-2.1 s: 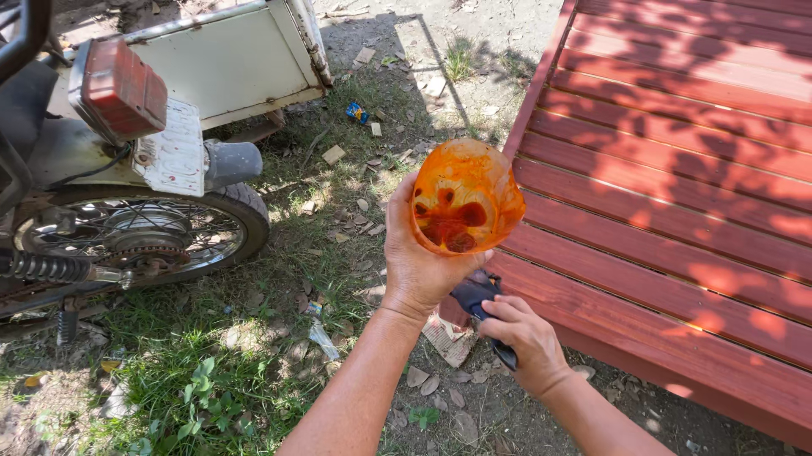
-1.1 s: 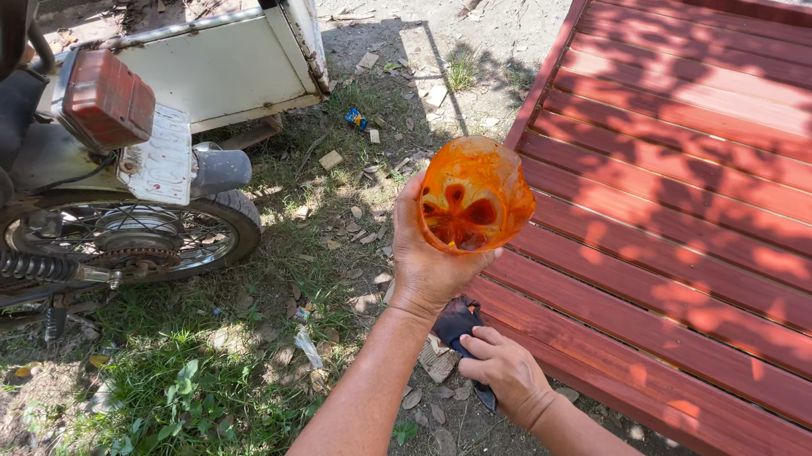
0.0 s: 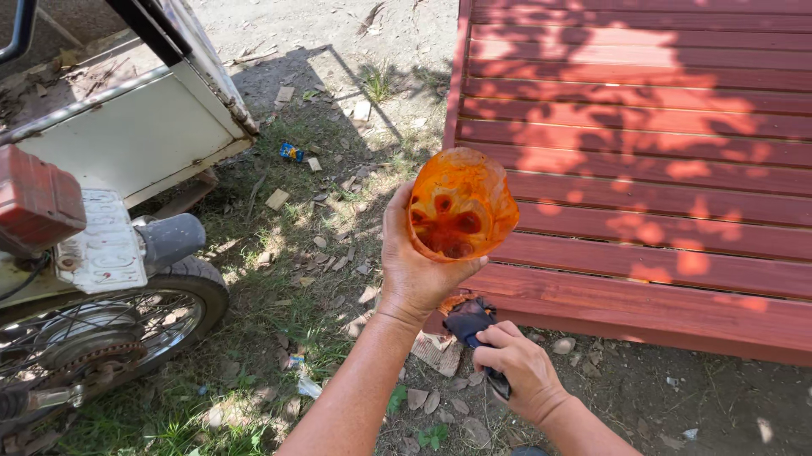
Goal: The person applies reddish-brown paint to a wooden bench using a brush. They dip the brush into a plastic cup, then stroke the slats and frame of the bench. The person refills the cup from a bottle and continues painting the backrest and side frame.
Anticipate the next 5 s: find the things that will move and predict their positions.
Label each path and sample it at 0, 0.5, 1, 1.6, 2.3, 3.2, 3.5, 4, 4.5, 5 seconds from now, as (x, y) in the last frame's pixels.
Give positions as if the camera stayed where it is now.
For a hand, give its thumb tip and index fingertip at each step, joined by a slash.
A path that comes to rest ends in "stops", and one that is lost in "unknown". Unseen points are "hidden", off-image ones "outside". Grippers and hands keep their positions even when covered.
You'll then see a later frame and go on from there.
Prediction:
orange-stained plastic cup: (461, 205) (510, 205) (528, 209) (516, 213) (498, 207) (536, 203) (526, 203) (473, 201) (472, 192) (526, 199)
dark-handled paintbrush: (480, 337) (502, 326) (632, 352) (489, 322) (506, 290) (701, 356) (625, 328) (439, 326) (431, 324) (547, 327)
left hand: (486, 257)/(416, 183) (532, 261)/(470, 177) (545, 267)/(490, 178) (535, 273)/(479, 188) (518, 262)/(457, 182) (553, 262)/(498, 174) (542, 260)/(487, 173) (494, 258)/(430, 175) (495, 252)/(431, 170) (542, 258)/(485, 170)
right hand: (491, 373)/(482, 364) (505, 350)/(505, 342) (637, 353)/(653, 354) (477, 316)/(487, 316) (493, 279)/(502, 279) (695, 357)/(705, 360) (617, 347)/(622, 343) (435, 340)/(429, 331) (433, 353)/(422, 348) (545, 337)/(555, 335)

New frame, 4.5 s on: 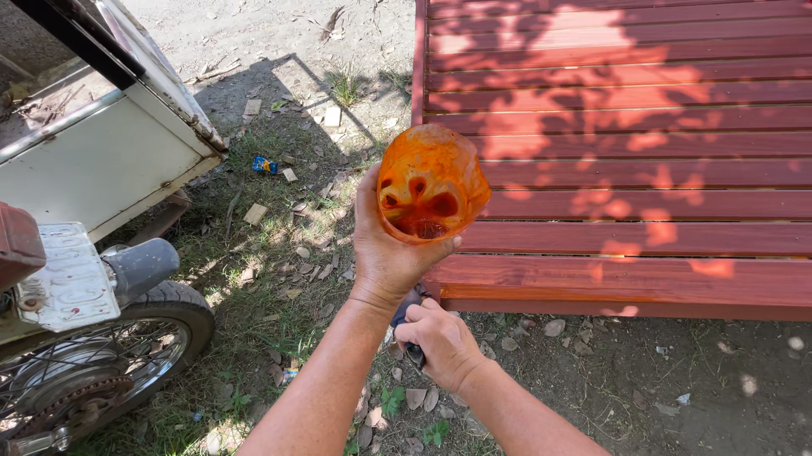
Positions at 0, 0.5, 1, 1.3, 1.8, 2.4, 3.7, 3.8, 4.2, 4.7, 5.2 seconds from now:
orange-stained plastic cup: (430, 185) (484, 186) (582, 190) (676, 189) outside outside outside outside outside outside outside
dark-handled paintbrush: (409, 320) (526, 311) (622, 325) (602, 331) (749, 331) outside outside outside outside outside outside
left hand: (459, 241)/(388, 167) (505, 242)/(441, 162) (597, 246)/(542, 155) (685, 250)/(637, 155) outside/(779, 153) outside outside outside outside outside outside
right hand: (413, 349)/(402, 346) (524, 320)/(533, 317) (616, 347)/(609, 340) (609, 366)/(607, 359) (744, 369)/(745, 351) outside outside outside outside outside outside

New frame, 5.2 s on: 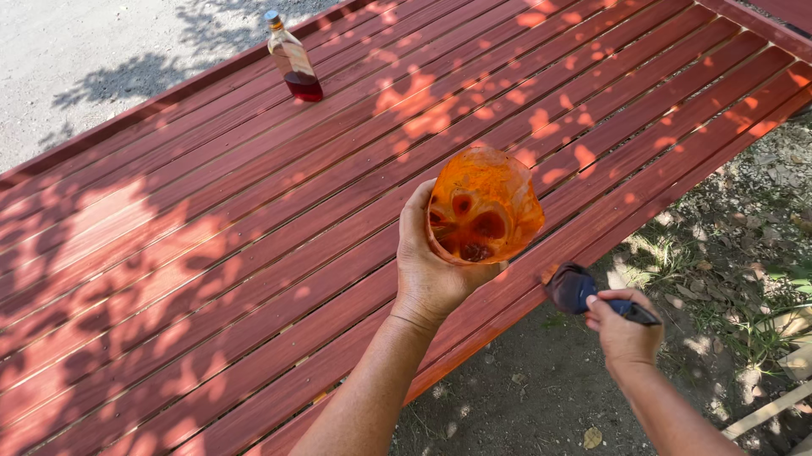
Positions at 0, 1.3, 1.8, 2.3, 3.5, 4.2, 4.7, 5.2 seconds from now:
orange-stained plastic cup: (482, 208) (337, 302) (483, 202) (546, 156) (678, 65) (794, 29) outside (763, 4)
dark-handled paintbrush: (593, 299) (412, 404) (556, 305) (602, 268) (671, 231) (766, 162) outside outside
left hand: (506, 260)/(441, 184) (367, 357)/(292, 271) (511, 252)/(440, 174) (570, 204)/(506, 128) (698, 107)/(658, 43) (810, 65)/(759, 11) (795, 26)/outside (765, 39)/outside
right hand: (589, 299)/(600, 296) (416, 403)/(424, 393) (558, 306)/(564, 299) (595, 297)/(588, 282) (678, 234)/(682, 230) (765, 169)/(771, 160) outside outside

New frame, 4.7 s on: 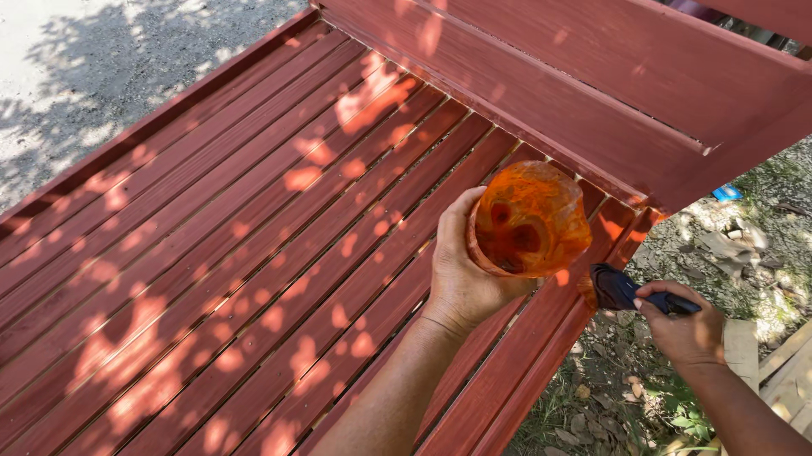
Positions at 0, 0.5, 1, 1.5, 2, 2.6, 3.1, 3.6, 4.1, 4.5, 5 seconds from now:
orange-stained plastic cup: (528, 222) (503, 231) (464, 251) (442, 244) (379, 262) (272, 369) (269, 367) (277, 349) (302, 316) (371, 264) (373, 253)
dark-handled paintbrush: (634, 295) (631, 257) (589, 197) (461, 241) (420, 248) (418, 390) (447, 410) (414, 454) (460, 398) (566, 279) (609, 204)
left hand: (543, 274)/(486, 189) (518, 277)/(462, 198) (483, 285)/(426, 217) (480, 272)/(407, 216) (424, 294)/(348, 248) (317, 398)/(229, 369) (313, 393)/(234, 365) (315, 385)/(234, 347) (341, 352)/(263, 314) (412, 298)/(332, 261) (415, 287)/(330, 255)
right hand: (637, 304)/(640, 295) (638, 272)/(634, 261) (609, 208)/(606, 196) (471, 254)/(456, 241) (432, 265)/(410, 264) (418, 383)/(415, 368) (446, 412)/(440, 400) outside (463, 406)/(454, 394) (569, 279)/(559, 268) (593, 209)/(594, 209)

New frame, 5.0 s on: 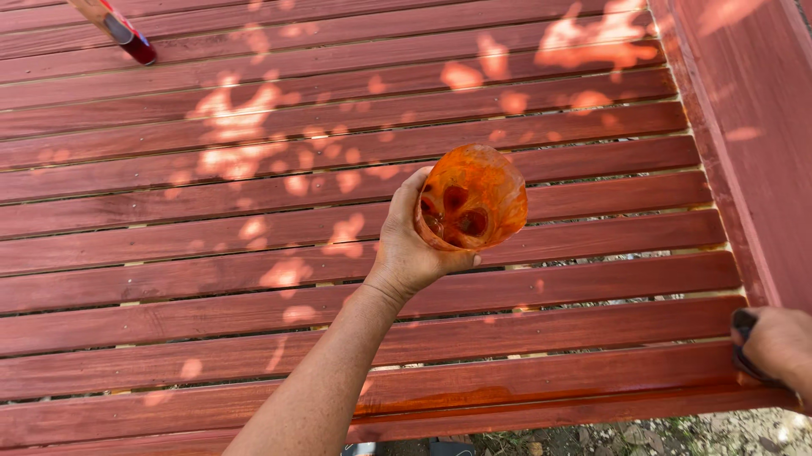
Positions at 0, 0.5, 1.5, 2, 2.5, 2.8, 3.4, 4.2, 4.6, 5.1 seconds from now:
orange-stained plastic cup: (469, 199) (355, 218) (20, 256) outside outside outside outside outside outside outside
dark-handled paintbrush: (749, 342) (539, 359) (249, 391) (73, 413) (115, 402) (10, 413) outside outside outside outside
left hand: (481, 260)/(431, 170) (375, 276)/(319, 193) (47, 315)/outside (9, 298)/outside outside outside outside outside outside outside
right hand: (724, 331)/(725, 332) (543, 363)/(547, 367) (246, 399)/(243, 387) (74, 417)/(72, 407) (112, 410)/(114, 401) (6, 421)/(7, 408) outside outside outside outside

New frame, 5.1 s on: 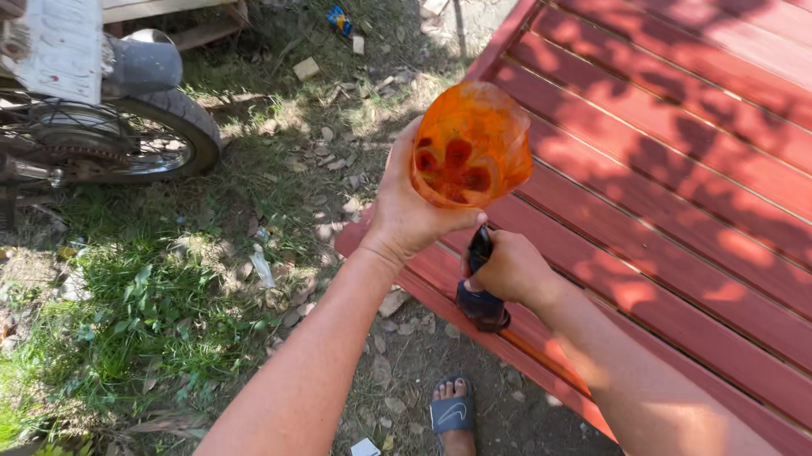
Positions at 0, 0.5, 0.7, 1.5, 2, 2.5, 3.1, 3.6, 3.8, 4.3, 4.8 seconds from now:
orange-stained plastic cup: (469, 147) (338, 138) (336, 137) (630, 198) outside outside outside outside outside outside outside
dark-handled paintbrush: (480, 281) (400, 219) (418, 218) (604, 360) outside outside outside outside outside outside hidden
left hand: (483, 216)/(430, 119) (368, 204)/(309, 119) (371, 206)/(304, 117) (630, 280)/(598, 162) outside outside outside outside outside outside outside
right hand: (472, 290)/(475, 275) (394, 220)/(397, 209) (415, 213)/(425, 202) (612, 360)/(619, 351) outside outside outside outside outside outside unknown

